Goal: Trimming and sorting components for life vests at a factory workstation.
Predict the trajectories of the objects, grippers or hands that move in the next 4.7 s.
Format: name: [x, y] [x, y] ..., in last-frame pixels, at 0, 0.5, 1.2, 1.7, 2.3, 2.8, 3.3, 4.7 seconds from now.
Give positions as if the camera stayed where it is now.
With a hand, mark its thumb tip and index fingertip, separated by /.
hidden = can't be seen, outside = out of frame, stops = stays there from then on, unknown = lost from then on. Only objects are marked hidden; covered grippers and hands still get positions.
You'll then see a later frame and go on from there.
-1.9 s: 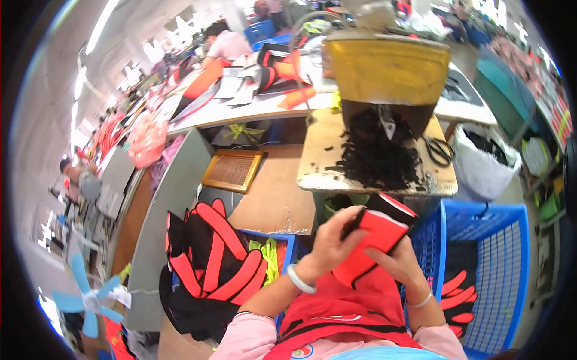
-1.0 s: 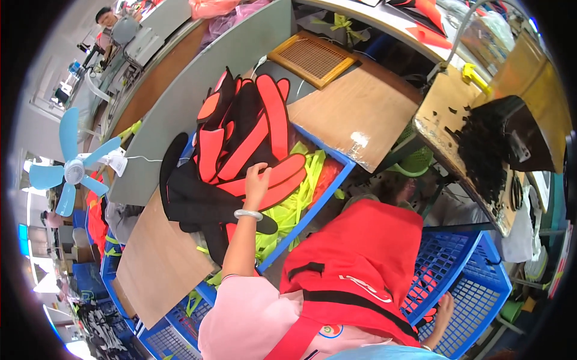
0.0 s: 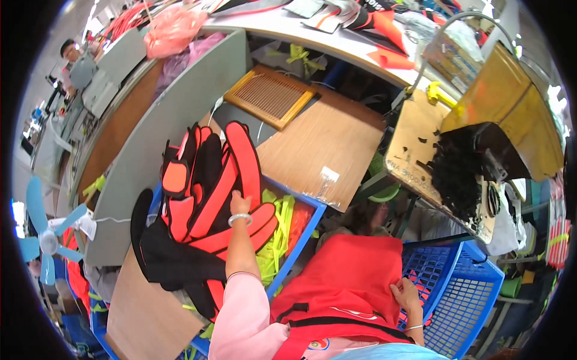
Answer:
bunch of linked red and black fabric straps: [247, 230] [248, 243] [290, 292] [341, 299] [376, 304] [385, 313] [369, 290] [475, 205]
left hand: [251, 196]/[239, 192] [256, 234]/[249, 229] [358, 286]/[358, 278] [279, 277]/[275, 268] [376, 299]/[378, 291] [383, 306]/[383, 300] [361, 280]/[361, 270] [476, 179]/[466, 170]
right hand: [392, 287]/[399, 288] [389, 283]/[397, 287] [351, 291]/[359, 273] [390, 287]/[400, 288] [379, 299]/[383, 291] [388, 311]/[392, 303] [378, 283]/[380, 278] [489, 190]/[483, 184]

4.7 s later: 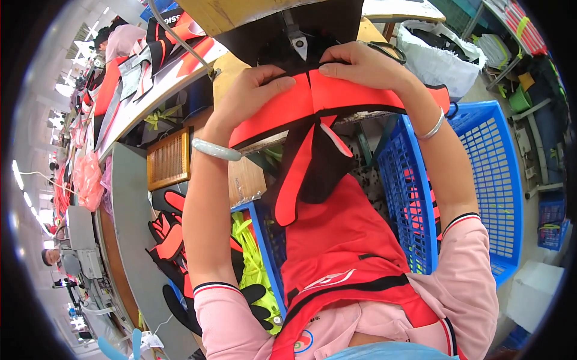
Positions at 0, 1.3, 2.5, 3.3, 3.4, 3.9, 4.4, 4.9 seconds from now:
bunch of linked red and black fabric straps: [314, 106] [324, 183] [353, 197] [330, 184] [327, 186] [294, 185] [293, 145] [291, 121]
left hand: [292, 82]/[287, 82] [243, 181]/[255, 168] [306, 224]/[308, 207] [303, 176]/[303, 166] [295, 177]/[294, 165] [268, 165]/[255, 156] [296, 125]/[278, 122] [293, 109]/[264, 108]
right hand: [324, 70]/[324, 69] [373, 109]/[369, 106] [378, 127]/[367, 133] [366, 96]/[354, 105] [362, 102]/[349, 110] [377, 128]/[374, 115] [320, 90]/[318, 81] [320, 75]/[319, 78]

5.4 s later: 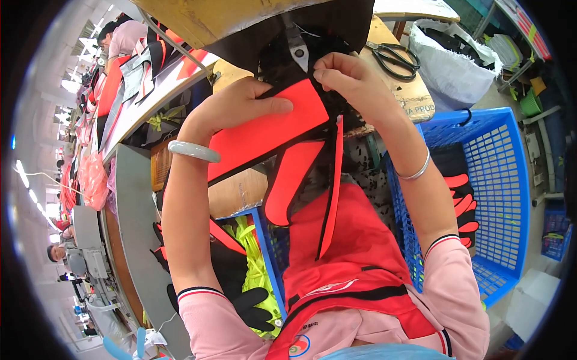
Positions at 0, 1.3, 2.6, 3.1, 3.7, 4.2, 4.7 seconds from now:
bunch of linked red and black fabric straps: [288, 130] [291, 203] [367, 262] [361, 273] [374, 272] [354, 243] [313, 137]
left hand: [288, 107]/[264, 111] [236, 215]/[227, 196] [336, 269]/[340, 260] [349, 271]/[356, 266] [369, 277]/[372, 267] [333, 236]/[317, 229] [290, 120]/[280, 113]
right hand: [319, 74]/[316, 78] [363, 165]/[357, 142] [388, 258]/[381, 253] [362, 291]/[356, 280] [383, 281]/[378, 276] [377, 219]/[377, 207] [339, 102]/[341, 96]

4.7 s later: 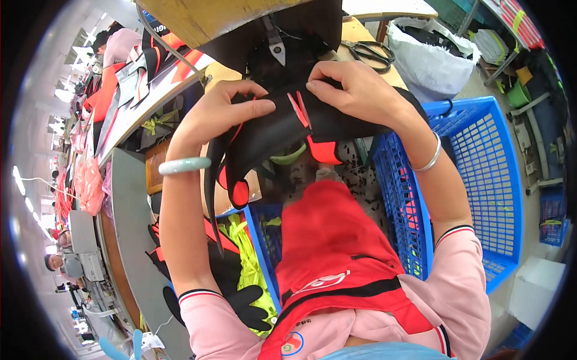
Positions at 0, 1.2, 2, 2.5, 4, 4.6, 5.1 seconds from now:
bunch of linked red and black fabric straps: [293, 121] [297, 113] [284, 105] [280, 103] [294, 241] [299, 162] [306, 128]
left hand: [272, 106]/[265, 103] [273, 97]/[269, 91] [277, 83]/[268, 79] [262, 83]/[255, 82] [195, 259]/[208, 248] [178, 136]/[206, 140] [264, 80]/[270, 84]
right hand: [314, 89]/[317, 85] [304, 76]/[300, 78] [294, 59]/[293, 66] [317, 50]/[311, 57] [347, 178]/[345, 163] [314, 117]/[316, 100] [306, 84]/[310, 73]

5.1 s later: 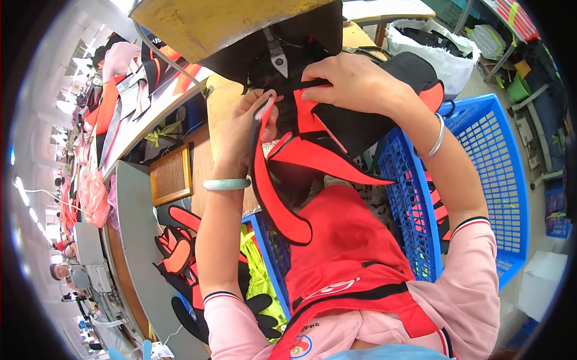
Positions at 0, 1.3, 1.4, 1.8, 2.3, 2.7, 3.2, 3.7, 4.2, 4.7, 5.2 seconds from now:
bunch of linked red and black fabric straps: [311, 139] [310, 204] [303, 212] [287, 259] [297, 247] [305, 227] [312, 144] [302, 107] [297, 100] [295, 193] [281, 291]
left hand: [266, 93]/[272, 96] [313, 210]/[283, 190] [316, 213]/[282, 192] [323, 269]/[299, 236] [273, 245]/[254, 203] [245, 237]/[256, 208] [251, 151]/[237, 155] [250, 111]/[229, 122] [239, 106]/[219, 117] [202, 235]/[207, 213] [191, 321]/[176, 307]
right hand: [310, 95]/[313, 83] [308, 179]/[316, 164] [298, 192]/[308, 176] [253, 242]/[261, 238] [299, 233]/[297, 189] [355, 178]/[338, 166] [344, 99]/[362, 97] [322, 67]/[333, 68] [323, 50]/[334, 50] [372, 119]/[385, 131] [307, 262]/[293, 259]

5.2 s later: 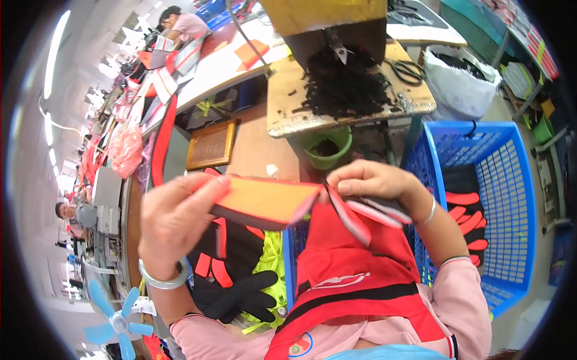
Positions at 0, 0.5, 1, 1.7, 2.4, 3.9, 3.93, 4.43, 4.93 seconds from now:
bunch of linked red and black fabric straps: [316, 202] [364, 252] [387, 237] [351, 98] [346, 87] [313, 222] [312, 222] [410, 198] [525, 185]
left hand: [223, 214]/[225, 182] [347, 240]/[359, 219] [342, 231]/[335, 210] [316, 90]/[306, 90] [311, 76]/[301, 79] [277, 177]/[295, 175] [276, 178]/[295, 175] [320, 194]/[325, 183] [248, 259]/[245, 259]
right hand: [339, 188]/[325, 194] [386, 206]/[393, 206] [450, 188]/[468, 187] [373, 69]/[387, 75] [371, 55]/[386, 60] [318, 182]/[308, 190] [315, 188]/[304, 193] [452, 173]/[428, 170] [537, 154]/[531, 166]

